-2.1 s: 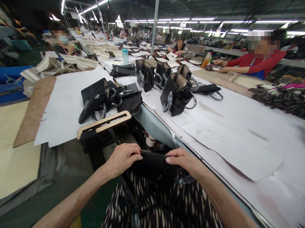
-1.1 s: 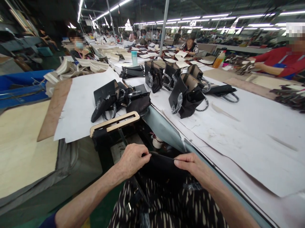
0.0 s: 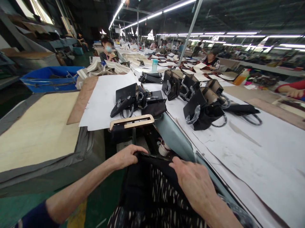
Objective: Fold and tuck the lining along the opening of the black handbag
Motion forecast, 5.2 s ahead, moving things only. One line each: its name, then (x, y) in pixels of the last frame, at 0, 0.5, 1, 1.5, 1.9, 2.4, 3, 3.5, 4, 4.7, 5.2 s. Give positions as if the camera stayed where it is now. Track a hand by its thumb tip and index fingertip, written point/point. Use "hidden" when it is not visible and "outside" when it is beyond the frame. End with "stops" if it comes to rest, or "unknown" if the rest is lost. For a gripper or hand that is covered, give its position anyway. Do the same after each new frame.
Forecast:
black handbag with fabric lining: (150, 166) (157, 183) (160, 183) (160, 184) (164, 186) (165, 186) (164, 186) (165, 188) (160, 189) (155, 163) (162, 169)
left hand: (136, 163)/(149, 156) (146, 170)/(152, 171) (150, 169)/(155, 171) (156, 170)/(160, 166) (159, 170)/(162, 170) (155, 165)/(156, 169) (157, 166)/(164, 155) (159, 170)/(166, 156) (153, 168)/(159, 159) (153, 156)/(158, 146) (168, 154)/(171, 155)
right hand: (172, 163)/(175, 170) (176, 174)/(176, 174) (171, 169)/(172, 175) (171, 168)/(171, 171) (171, 167)/(171, 171) (171, 167)/(171, 172) (172, 169)/(170, 173) (170, 169)/(167, 167) (159, 170)/(159, 169) (169, 151)/(169, 156) (179, 157)/(179, 161)

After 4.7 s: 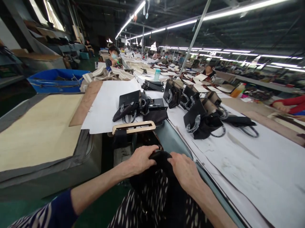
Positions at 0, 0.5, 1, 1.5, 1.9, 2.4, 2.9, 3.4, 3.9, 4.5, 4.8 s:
black handbag with fabric lining: (157, 170) (164, 176) (162, 179) (160, 180) (163, 197) (166, 198) (161, 195) (161, 195) stops
left hand: (155, 163)/(160, 153) (171, 161)/(173, 163) (168, 160)/(171, 163) (147, 155)/(152, 151) (148, 173)/(156, 166) (158, 170)/(161, 175) (146, 177)/(152, 173) (147, 174)/(151, 173) (147, 174)/(153, 175) (148, 179)/(155, 174) (148, 179)/(155, 175)
right hand: (171, 159)/(171, 163) (181, 165)/(181, 169) (172, 162)/(172, 160) (174, 159)/(175, 164) (183, 184)/(186, 196) (183, 188)/(185, 201) (182, 189)/(181, 198) (182, 188)/(178, 189) (181, 187)/(177, 188) (179, 184)/(176, 185) (178, 184)/(175, 187)

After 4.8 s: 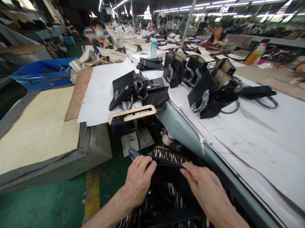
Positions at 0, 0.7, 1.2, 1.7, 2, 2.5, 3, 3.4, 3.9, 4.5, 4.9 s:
black handbag with fabric lining: (167, 180) (168, 180) (169, 181) (167, 181) (169, 178) (168, 179) (169, 180) (168, 180) (171, 180) (175, 189) (174, 191)
left hand: (150, 168)/(157, 163) (149, 178)/(157, 174) (149, 179)/(157, 175) (154, 170)/(155, 169) (155, 163)/(157, 164) (155, 156)/(156, 158) (157, 155)/(155, 159) (158, 153)/(159, 152) (162, 157)/(169, 160) (164, 166)/(171, 172) (166, 170)/(171, 175)
right hand: (183, 169)/(180, 172) (184, 167)/(180, 166) (184, 167)/(180, 166) (183, 166)/(179, 169) (183, 166)/(181, 170) (185, 165)/(185, 173) (184, 164)/(188, 175) (186, 165)/(197, 177) (188, 166)/(201, 172) (185, 171)/(194, 178) (182, 169)/(192, 178)

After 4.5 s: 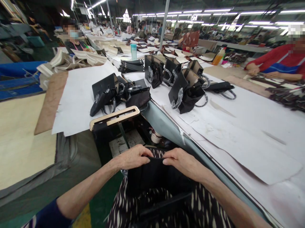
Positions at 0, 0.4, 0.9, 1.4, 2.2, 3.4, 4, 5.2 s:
black handbag with fabric lining: (158, 180) (158, 182) (158, 181) (150, 186) (146, 187) (144, 189) (138, 190) (156, 185)
left hand: (148, 162)/(155, 166) (150, 165)/(155, 168) (154, 163)/(154, 168) (153, 166)/(156, 170) (138, 166)/(141, 165) (139, 168)/(143, 172) (133, 174)/(136, 170) (144, 171)/(143, 175)
right hand: (167, 162)/(174, 166) (165, 161)/(173, 167) (165, 162)/(174, 169) (158, 167)/(159, 174) (157, 167)/(163, 177) (146, 169)/(151, 178) (143, 168)/(146, 176) (169, 167)/(174, 177)

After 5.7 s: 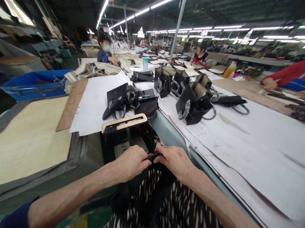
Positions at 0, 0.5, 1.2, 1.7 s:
black handbag with fabric lining: (145, 177) (151, 175) (157, 178) (159, 180)
left hand: (150, 162)/(147, 170) (151, 162)/(150, 167) (153, 152)/(150, 159) (152, 153)/(148, 160)
right hand: (158, 158)/(158, 160) (162, 153)/(162, 160) (164, 173)/(165, 156) (167, 154)/(166, 153)

